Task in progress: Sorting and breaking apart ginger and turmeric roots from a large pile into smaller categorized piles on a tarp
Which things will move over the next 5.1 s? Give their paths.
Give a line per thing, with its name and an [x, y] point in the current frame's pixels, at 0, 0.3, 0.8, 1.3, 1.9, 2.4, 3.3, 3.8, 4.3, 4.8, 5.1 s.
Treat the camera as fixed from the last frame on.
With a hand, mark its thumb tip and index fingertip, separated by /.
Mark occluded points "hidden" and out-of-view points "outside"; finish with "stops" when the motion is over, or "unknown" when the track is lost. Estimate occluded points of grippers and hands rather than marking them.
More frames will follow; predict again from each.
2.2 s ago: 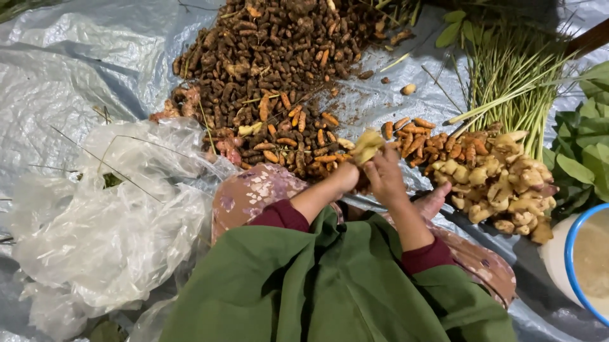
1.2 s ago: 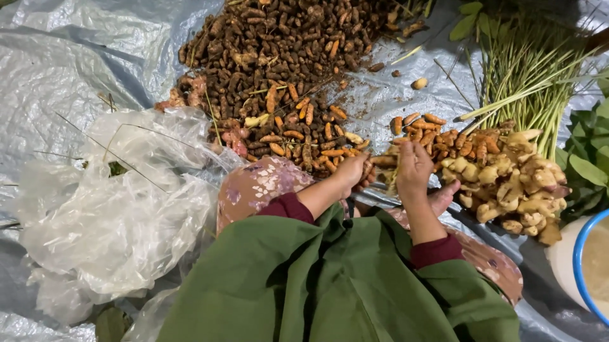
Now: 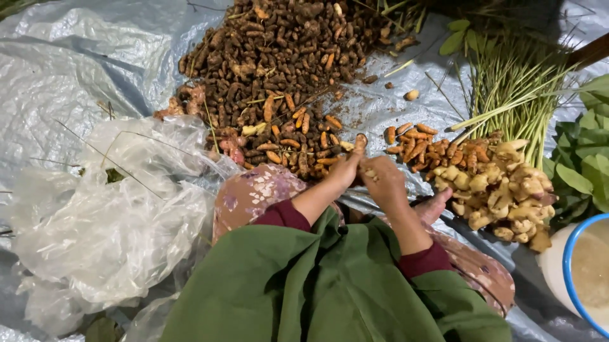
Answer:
crumpled yellowish scrubbing rag: [370, 174] [375, 164] [408, 199] [509, 143] [501, 140] [495, 137] [405, 157] [385, 146] [395, 161] [398, 171] [364, 168]
large knobby reddish-brown turmeric root: [360, 152] [365, 162] [387, 183] [497, 128] [502, 113] [483, 123] stops
stubby orange turmeric root: hidden hidden hidden hidden hidden hidden hidden [363, 150] [373, 162] [384, 168] [356, 154]
left hand: [365, 142]/[365, 163] [368, 168]/[370, 183] [383, 194]/[378, 180] [374, 181]/[378, 168] [379, 186]/[385, 179] [331, 136]/[336, 128] [306, 121]/[299, 113] [358, 155]/[355, 145] [364, 162]/[370, 157] [375, 168]/[383, 159] [358, 147]/[359, 148]
right hand: [360, 169]/[361, 165] [375, 156]/[372, 149] [391, 167]/[403, 191] [493, 144]/[510, 134] [486, 131]/[486, 130] [521, 111]/[514, 112] [401, 145]/[414, 135] [386, 152]/[397, 133] [419, 147]/[413, 146] [415, 147]/[405, 148] [363, 163]/[364, 143]

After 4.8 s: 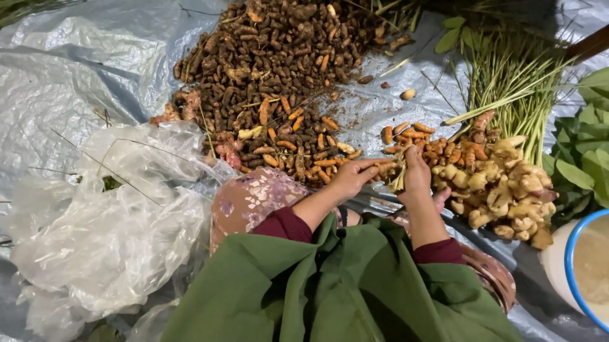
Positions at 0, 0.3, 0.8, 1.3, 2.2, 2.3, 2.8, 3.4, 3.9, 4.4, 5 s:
crumpled yellowish scrubbing rag: [400, 171] [366, 169] [395, 169] [390, 175] [385, 189] [385, 191] [454, 161] [466, 164] [384, 159] [401, 152] [398, 163]
stubby orange turmeric root: [385, 168] [357, 155] [377, 164] [387, 166] [378, 172] [373, 171] [479, 151] stops
long orange turmeric root: hidden hidden hidden hidden hidden hidden hidden hidden [357, 158] [376, 166] [385, 170]
left hand: [376, 168]/[384, 159] [360, 148]/[360, 148] [371, 153]/[377, 157] [385, 172]/[383, 159] [375, 177]/[378, 170] [373, 181]/[371, 168] [375, 214]/[376, 207] [328, 155]/[322, 156] [358, 154]/[358, 147] [369, 163]/[377, 155] [380, 172]/[379, 157]
right hand: [417, 147]/[406, 148] [364, 164]/[366, 144] [413, 151]/[405, 155] [408, 148]/[404, 150] [390, 156]/[386, 167] [387, 167]/[389, 172] [455, 166]/[463, 148] [494, 151]/[500, 138] [389, 158]/[398, 142] [420, 150]/[418, 150] [422, 148]/[410, 148]

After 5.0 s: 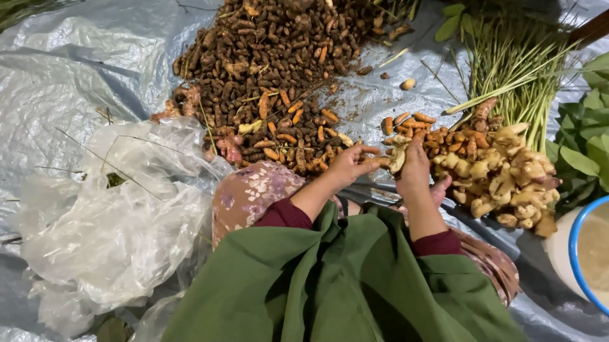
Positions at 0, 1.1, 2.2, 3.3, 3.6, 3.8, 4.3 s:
crumpled yellowish scrubbing rag: [397, 155] [390, 153] [460, 173] [386, 155] [372, 148] [378, 166] [377, 162]
long orange turmeric root: [383, 161] [380, 161] hidden [462, 157] stops
slender orange turmeric root: hidden hidden hidden [376, 166] [366, 158] [372, 162] [355, 144]
left hand: [378, 165]/[377, 149] [378, 163]/[379, 154] [315, 136]/[309, 135] [374, 171]/[379, 163] [371, 160]/[374, 159] [372, 165]/[376, 163] [366, 151]/[362, 144]
right hand: [420, 139]/[408, 140] [392, 142]/[391, 143] [474, 158]/[478, 137] [393, 144]/[400, 144] [371, 153]/[375, 144] [383, 145]/[381, 145] [371, 152]/[375, 149]

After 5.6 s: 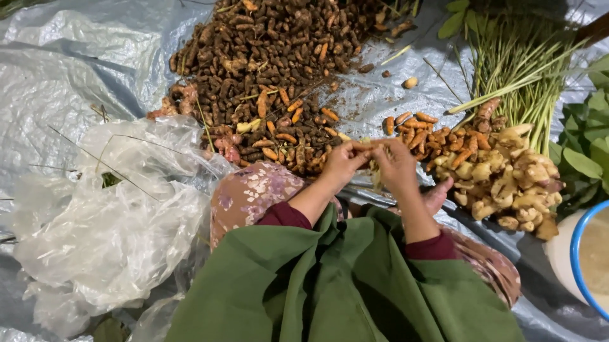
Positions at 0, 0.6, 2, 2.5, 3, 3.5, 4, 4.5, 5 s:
crumpled yellowish scrubbing rag: [377, 171] [380, 173] [371, 142] [396, 152] [392, 155] [395, 144] [387, 153] [490, 144] [492, 139]
slender orange turmeric root: [362, 146] [365, 154] hidden [375, 150] [382, 153] [372, 144] [382, 141] hidden hidden
left hand: [373, 155]/[370, 149] [369, 161]/[371, 154] [369, 147]/[373, 148] [379, 156]/[383, 146] [382, 159]/[388, 154] [377, 144]/[378, 135] [380, 152]/[382, 122] [331, 128]/[337, 118] [348, 151]/[355, 143]
right hand: [372, 150]/[373, 143] [371, 156]/[377, 152] [368, 150]/[370, 132] [420, 132]/[412, 138] [401, 137]/[397, 148] [419, 131]/[407, 136] [390, 146]/[393, 145] [498, 157]/[502, 143] [509, 133]/[529, 129]

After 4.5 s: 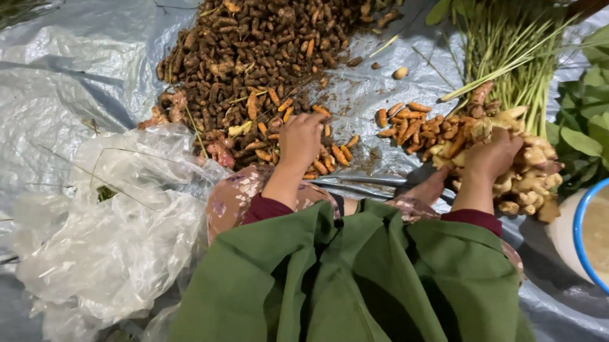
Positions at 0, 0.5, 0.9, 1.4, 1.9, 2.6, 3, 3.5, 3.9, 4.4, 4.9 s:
crumpled yellowish scrubbing rag: [481, 133] [481, 128] [441, 133] [372, 137] [369, 143] [357, 138] [367, 142] [379, 147] [391, 168] [417, 159] [446, 148]
thick orange-brown turmeric root: hidden hidden [343, 133] [373, 158] [367, 156] [344, 138] [367, 157] [365, 157] [374, 154] [433, 129] [425, 132]
left hand: [318, 127]/[323, 116] [339, 148]/[345, 139] [350, 131]/[347, 130] [370, 159]/[377, 153] [368, 150]/[367, 163] [356, 130]/[351, 130] [367, 149]/[365, 162] [368, 154]/[373, 155] [368, 159]/[370, 147] [371, 200]/[372, 195] [297, 158]/[289, 163]
right hand: [489, 146]/[493, 132] [498, 122]/[519, 116] [464, 119]/[458, 119] [384, 133]/[383, 134] [376, 139]/[375, 138] [349, 153]/[354, 138] [376, 134]/[375, 135] [367, 143]/[368, 135] [384, 148]/[386, 147] [425, 139]/[436, 134] [454, 126]/[463, 118]

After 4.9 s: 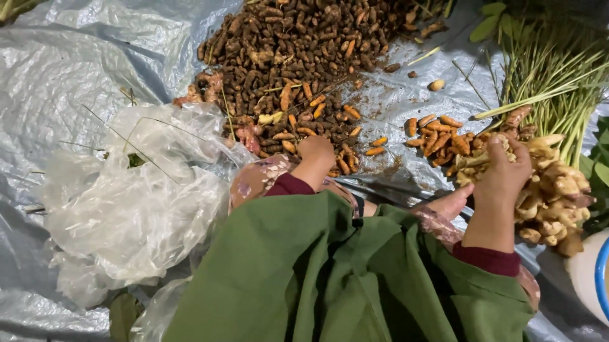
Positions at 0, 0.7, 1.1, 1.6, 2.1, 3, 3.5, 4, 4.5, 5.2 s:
crumpled yellowish scrubbing rag: [481, 161] [388, 157] [401, 170] [406, 166] [412, 161] [400, 157] [384, 165] [385, 156] [393, 161] [409, 158]
muddy brown turmeric root: hidden [376, 169] [395, 173] [381, 153] [391, 160] [390, 166] [368, 160] [374, 169] [378, 165] [385, 161]
left hand: [325, 156]/[317, 159] [383, 162]/[391, 160] [389, 182]/[399, 168] [383, 152]/[387, 159] [382, 153]/[381, 178] [387, 158]/[384, 174] [371, 143]/[371, 145] [374, 154]/[381, 142] [375, 145]/[377, 156] [377, 151]/[381, 164]
right hand: [492, 140]/[502, 133] [384, 159]/[380, 144] [409, 149]/[411, 151] [386, 150]/[383, 136] [436, 141]/[427, 144] [405, 144]/[399, 148] [370, 161]/[376, 155] [376, 153]/[380, 145] [399, 146]/[384, 145] [407, 134]/[398, 142]

